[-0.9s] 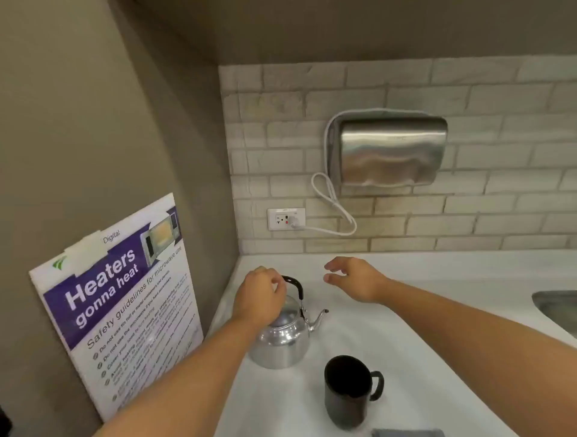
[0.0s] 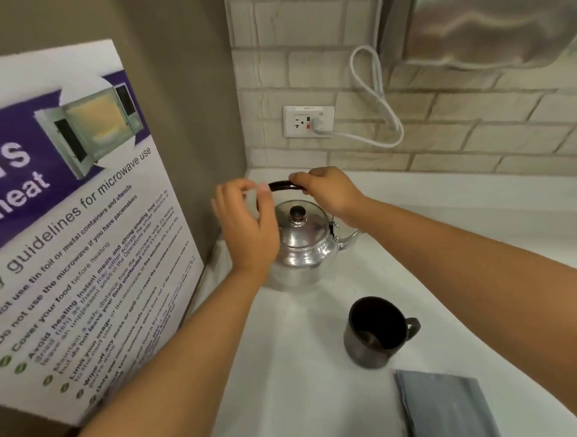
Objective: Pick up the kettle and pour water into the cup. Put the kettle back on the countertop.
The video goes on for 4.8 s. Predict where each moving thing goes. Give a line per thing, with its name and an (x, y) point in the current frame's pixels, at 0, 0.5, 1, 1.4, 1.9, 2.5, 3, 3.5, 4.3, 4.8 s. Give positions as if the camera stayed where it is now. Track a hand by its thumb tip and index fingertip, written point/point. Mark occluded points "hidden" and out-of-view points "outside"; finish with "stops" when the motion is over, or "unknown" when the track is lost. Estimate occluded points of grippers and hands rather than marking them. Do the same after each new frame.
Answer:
silver kettle with black handle: (298, 245) (291, 275) (288, 325) (302, 323) (298, 325) (298, 316) (298, 326) (296, 330) (299, 255) (300, 254)
left hand: (263, 186)/(258, 191) (259, 172)/(251, 209) (270, 206)/(264, 243) (315, 205)/(295, 233) (331, 198)/(316, 225) (339, 188)/(319, 213) (328, 198)/(311, 227) (287, 197)/(273, 236) (275, 192)/(272, 207) (278, 193)/(280, 204)
right hand: (290, 173)/(300, 195) (330, 176)/(331, 195) (418, 316)/(406, 334) (422, 322)/(413, 346) (424, 322)/(414, 345) (427, 324)/(416, 346) (426, 323)/(416, 345) (423, 318)/(416, 336) (320, 202)/(324, 200) (319, 199)/(323, 200)

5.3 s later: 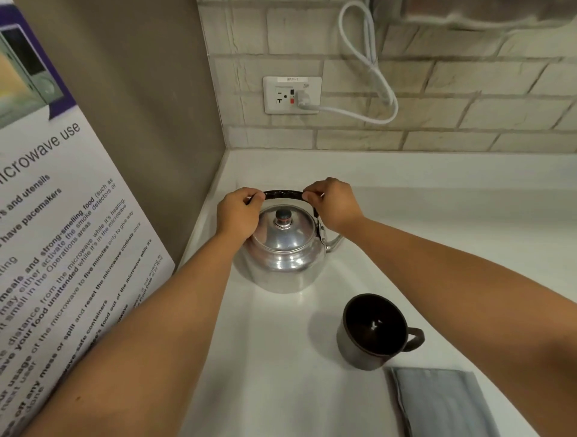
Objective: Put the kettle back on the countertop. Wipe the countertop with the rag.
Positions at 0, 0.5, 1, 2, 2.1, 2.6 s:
gray folded rag: (444, 405) (444, 405) (444, 405) (452, 373) (415, 436) (291, 397)
left hand: (259, 192)/(263, 194) (259, 179)/(252, 181) (395, 374)/(345, 303) (388, 403)/(334, 320) (371, 409)/(320, 332) (306, 428)/(292, 376)
right hand: (310, 194)/(305, 199) (322, 188)/(318, 189) (463, 380)/(447, 350) (451, 384)/(463, 342) outside/(416, 394) outside/(364, 400)

